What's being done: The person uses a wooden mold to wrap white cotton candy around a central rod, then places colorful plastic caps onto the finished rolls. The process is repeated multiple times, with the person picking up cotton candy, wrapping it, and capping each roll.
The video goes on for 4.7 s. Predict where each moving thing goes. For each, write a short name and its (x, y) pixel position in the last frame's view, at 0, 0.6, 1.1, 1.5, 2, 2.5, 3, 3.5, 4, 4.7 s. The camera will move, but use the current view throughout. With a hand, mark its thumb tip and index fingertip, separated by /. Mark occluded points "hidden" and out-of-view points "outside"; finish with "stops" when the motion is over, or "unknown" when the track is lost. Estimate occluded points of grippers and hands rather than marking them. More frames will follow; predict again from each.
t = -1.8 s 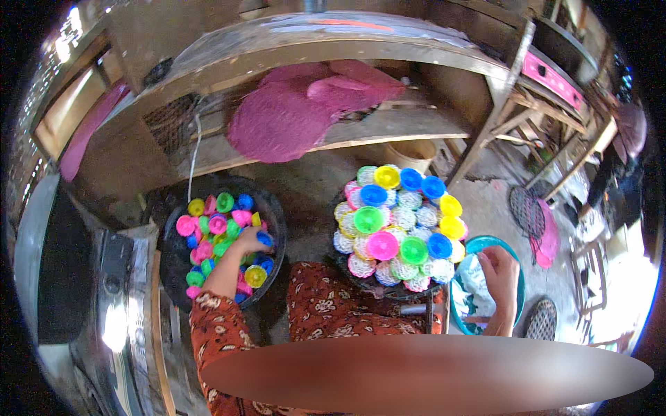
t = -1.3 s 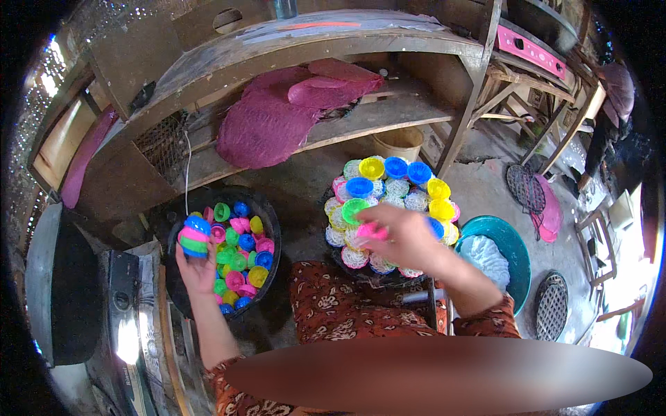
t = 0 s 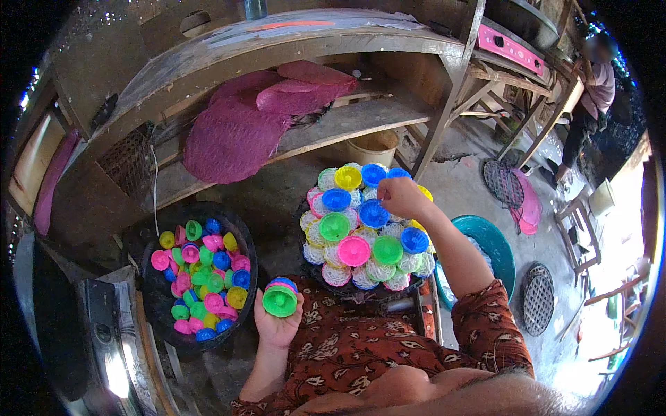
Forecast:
stack of colorful plastic cups: (280, 295) (302, 255) (309, 242) (276, 256) (274, 259) (274, 260) (308, 228) (247, 257) (239, 263) (204, 308)
green plastic cup: (279, 302) (299, 259) (384, 192) (400, 206) stops
green plastic cup: hidden hidden (306, 244) (272, 258) (271, 260) (273, 259) (321, 219) (368, 195) stops
left hand: (253, 292)/(281, 284) (269, 247)/(302, 239) (279, 234)/(307, 229) (247, 252)/(270, 243) (243, 255)/(264, 245) (243, 255)/(268, 246) (284, 218)/(313, 208) (221, 252)/(244, 244) (211, 260)/(230, 249) (192, 299)/(182, 304)
right hand: (385, 200)/(380, 196) (353, 235)/(349, 226) (391, 184)/(393, 176) (406, 201)/(408, 194) (402, 198)/(404, 194) (395, 213)/(398, 205) (320, 211)/(315, 200) (373, 190)/(377, 185) (373, 192)/(378, 185) (467, 229)/(471, 227)

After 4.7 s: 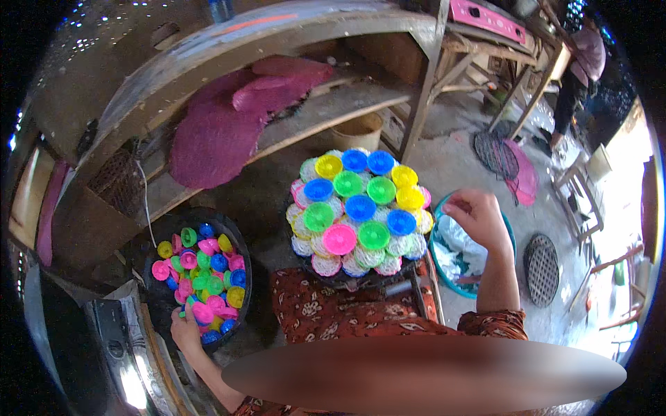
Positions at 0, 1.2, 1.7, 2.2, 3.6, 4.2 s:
wooden press with metal cylinder: (425, 286) (438, 283) (437, 283) (437, 284) (493, 259) (489, 254)
left hand: (187, 305)/(179, 311) (357, 254)/(355, 201) (352, 260)/(356, 204) (346, 261)/(345, 199) (304, 217)/(291, 224) (299, 184)/(286, 200)
right hand: (445, 212)/(451, 209) (450, 308)/(442, 298) (448, 305)/(439, 298) (449, 309)/(440, 302) (499, 301)/(493, 288) (498, 298)/(491, 282)

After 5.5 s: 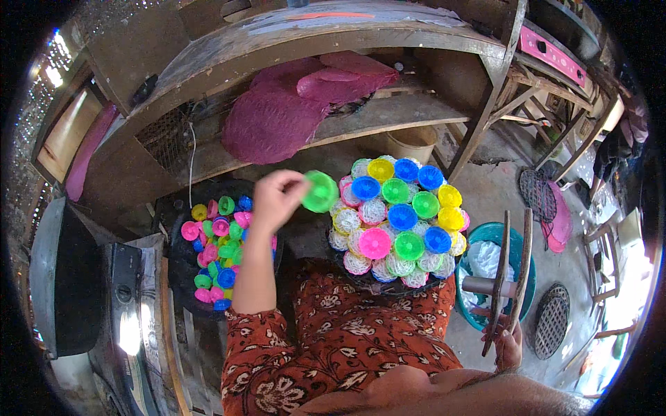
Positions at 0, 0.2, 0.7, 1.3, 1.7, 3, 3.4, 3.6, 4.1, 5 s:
green plastic cup: (318, 191) (279, 192) (302, 179) (360, 214) stops
pink plastic cup: (375, 243) (375, 243) (375, 243) (375, 243) (375, 243) (373, 245) (374, 240) (370, 230) (376, 251) (374, 251)
wooden press with metal cylinder: (509, 288) (508, 291) (510, 286) (513, 290) (512, 288) (503, 217) (502, 231) (501, 234) (499, 242) (485, 250)
left hand: (305, 185)/(302, 180) (273, 182)/(270, 184) (293, 177)/(288, 174) (357, 209)/(346, 202) (359, 197)/(343, 195) (364, 272)/(388, 225) (372, 260)/(389, 212) (371, 254)/(382, 200) (371, 272)/(394, 222) (368, 274)/(389, 219)
right hand: (506, 333)/(502, 312) (506, 336)/(501, 315) (510, 332)/(505, 310) (510, 336)/(506, 314) (510, 336)/(505, 312) (521, 280)/(502, 268) (522, 290)/(490, 260) (521, 291)/(493, 261) (519, 299)/(499, 281) (509, 307)/(483, 274)

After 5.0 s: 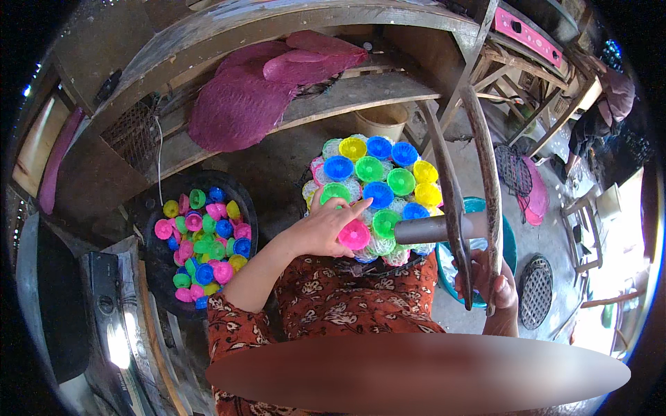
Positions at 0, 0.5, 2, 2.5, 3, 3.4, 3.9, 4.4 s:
pink plastic cup: (354, 234) (337, 243) (346, 240) (340, 246) stops
wooden press with metal cylinder: (473, 226) (408, 236) (433, 230) (353, 249) (328, 246) (311, 245) (314, 248) (316, 255)
left hand: (350, 259)/(368, 199) (257, 121)/(340, 100) (349, 261)/(356, 205) (244, 132)/(312, 110) (253, 142)/(286, 124) (239, 140)/(267, 127) (249, 147)/(276, 143) (251, 144)/(274, 148)
right hand: (505, 283)/(472, 250) (470, 267)/(431, 247) (498, 264)/(451, 248) (449, 257)/(410, 259) (415, 233)/(403, 267) (395, 237)/(388, 262) (401, 252)/(397, 264) (399, 258)/(400, 263)

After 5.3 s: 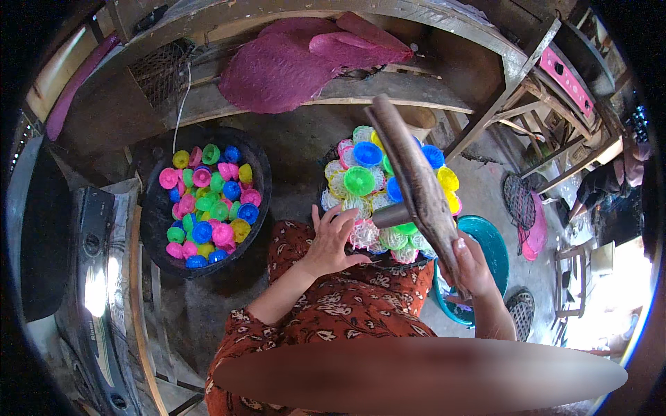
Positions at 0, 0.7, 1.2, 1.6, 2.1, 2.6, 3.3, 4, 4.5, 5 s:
pink plastic cup: (362, 233) (367, 235) (334, 212) (342, 215) (383, 239) (393, 254) (396, 262) (328, 238) (346, 255) (358, 246)
wooden press with metal cylinder: (428, 206) (541, 252) (499, 287) (448, 289) (430, 289) stops
left hand: (368, 261)/(354, 217) (376, 256)/(361, 205) (347, 220)/(306, 175) (359, 243)/(313, 168) (399, 273)/(368, 196) (403, 290)/(381, 209) (401, 292)/(396, 220) (340, 261)/(324, 222) (354, 273)/(338, 236) (368, 268)/(349, 234)
right hand: (459, 237)/(440, 241) (547, 293)/(521, 282) (501, 309)/(484, 305) (457, 307)/(437, 302) (437, 300)/(467, 276) (400, 318)/(427, 250) (398, 338)/(393, 287) (379, 241)/(382, 238) (362, 234)/(364, 230) (380, 226)/(377, 221)

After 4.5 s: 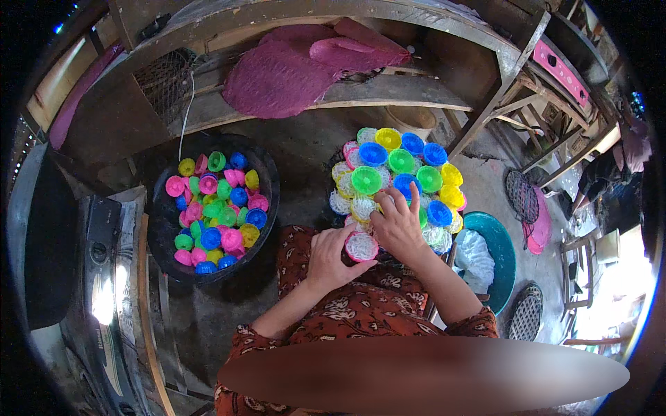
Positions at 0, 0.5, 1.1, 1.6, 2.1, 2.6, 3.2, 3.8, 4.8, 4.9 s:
pink plastic cup: (361, 246) (373, 239) stops
pink plastic cup: hidden hidden hidden hidden hidden hidden hidden (227, 242) (400, 202) (402, 201)
wooden press with metal cylinder: (441, 283) (441, 283) (441, 283) (441, 283) (441, 283) (441, 283) (441, 283) (441, 283) (480, 279) (482, 276)
left hand: (371, 262)/(355, 226) (384, 257)/(365, 224) (391, 254)/(371, 218) (396, 250)/(378, 217) (396, 254)/(376, 217) (390, 252)/(371, 218) (391, 250)/(370, 219) (229, 238)/(224, 218) (401, 222)/(397, 189) (402, 223)/(400, 187)
right hand: (378, 223)/(380, 219) (395, 215)/(392, 210) (407, 247)/(409, 242) (415, 246)/(416, 241) (419, 247)/(421, 242) (421, 249)/(421, 242) (413, 254)/(417, 244) (447, 306)/(455, 298) (474, 307)/(474, 299) (478, 305)/(479, 296)

